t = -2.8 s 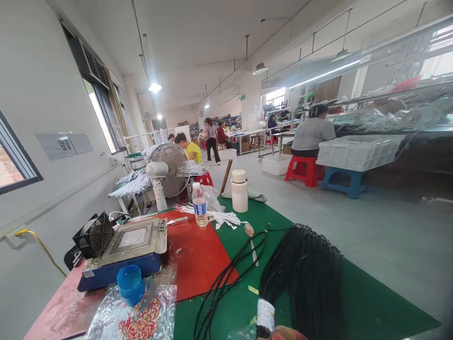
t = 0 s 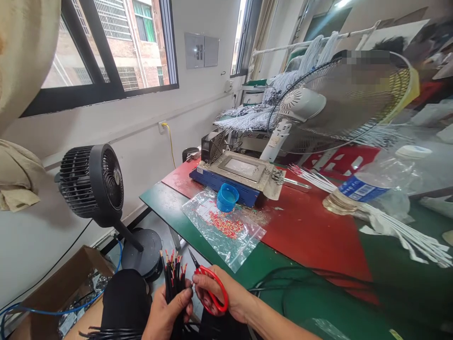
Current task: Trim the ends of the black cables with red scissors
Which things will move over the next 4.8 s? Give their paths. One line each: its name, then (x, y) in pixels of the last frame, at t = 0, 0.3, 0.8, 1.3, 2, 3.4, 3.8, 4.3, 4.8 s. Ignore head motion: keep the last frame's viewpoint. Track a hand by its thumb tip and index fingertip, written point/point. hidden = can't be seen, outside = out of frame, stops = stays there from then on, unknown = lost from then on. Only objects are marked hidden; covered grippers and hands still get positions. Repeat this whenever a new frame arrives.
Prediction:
left hand: (190, 287)/(190, 287) (189, 286)/(189, 287) (188, 284)/(190, 296) (190, 287)/(192, 296) (187, 284)/(187, 295) (190, 294)/(192, 300) (193, 297)/(194, 305) (186, 284)/(185, 283) (189, 289)/(189, 285)
right hand: (193, 275)/(201, 300) (190, 287)/(201, 302) (194, 277)/(199, 299) (194, 274)/(202, 299) (194, 279)/(201, 299) (196, 281)/(198, 299) (195, 282)/(194, 298) (196, 277)/(201, 290) (194, 276)/(202, 292)

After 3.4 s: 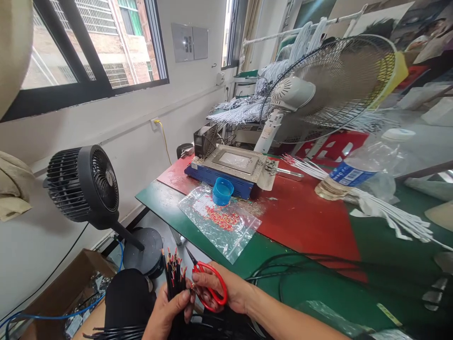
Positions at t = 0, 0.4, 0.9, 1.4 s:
left hand: (189, 289)/(192, 295) (191, 292)/(194, 300) (184, 280)/(185, 279) (188, 285)/(188, 281)
right hand: (193, 276)/(196, 294) (192, 278)/(192, 292) (193, 273)/(199, 285) (191, 272)/(200, 287)

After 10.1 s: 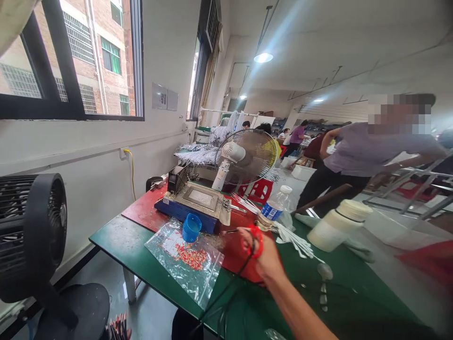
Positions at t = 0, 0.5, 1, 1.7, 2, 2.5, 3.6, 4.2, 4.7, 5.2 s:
red-handled scissors: (253, 241) (262, 260) (272, 284) (191, 331) (189, 327) outside hidden outside outside outside
single black cable: (228, 285) (218, 284) stops

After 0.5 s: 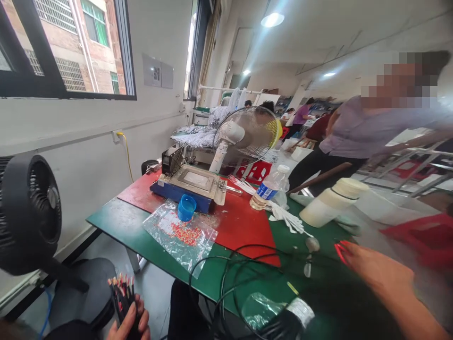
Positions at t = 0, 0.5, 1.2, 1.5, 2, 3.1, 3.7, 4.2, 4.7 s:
red-handled scissors: (253, 235) (261, 256) (183, 296) (181, 293) (177, 319) hidden (178, 307) (177, 311) (176, 312)
bundle of black cables with stripped ends: hidden (140, 320) (141, 320) (142, 313) (128, 314) hidden (140, 320) stops

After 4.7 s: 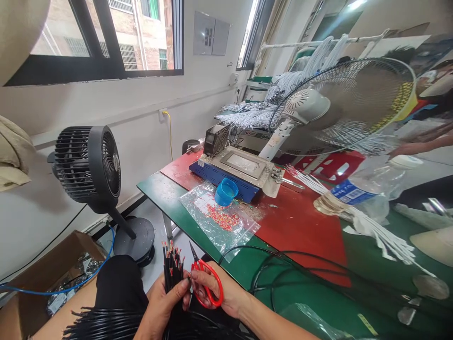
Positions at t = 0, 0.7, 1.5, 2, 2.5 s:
red-handled scissors: (205, 279) (205, 277) (207, 275) (189, 306) (190, 295)
bundle of black cables with stripped ends: (173, 272) (172, 273) (168, 273) (168, 282) (159, 285)
left hand: (188, 277)/(187, 279) (186, 275)/(185, 276) (183, 276)/(179, 271) (180, 278)/(176, 271) (169, 271)/(173, 275)
right hand: (193, 270)/(197, 291) (193, 267)/(195, 289) (190, 274)/(196, 284) (188, 311)/(181, 301) (189, 300)/(190, 294)

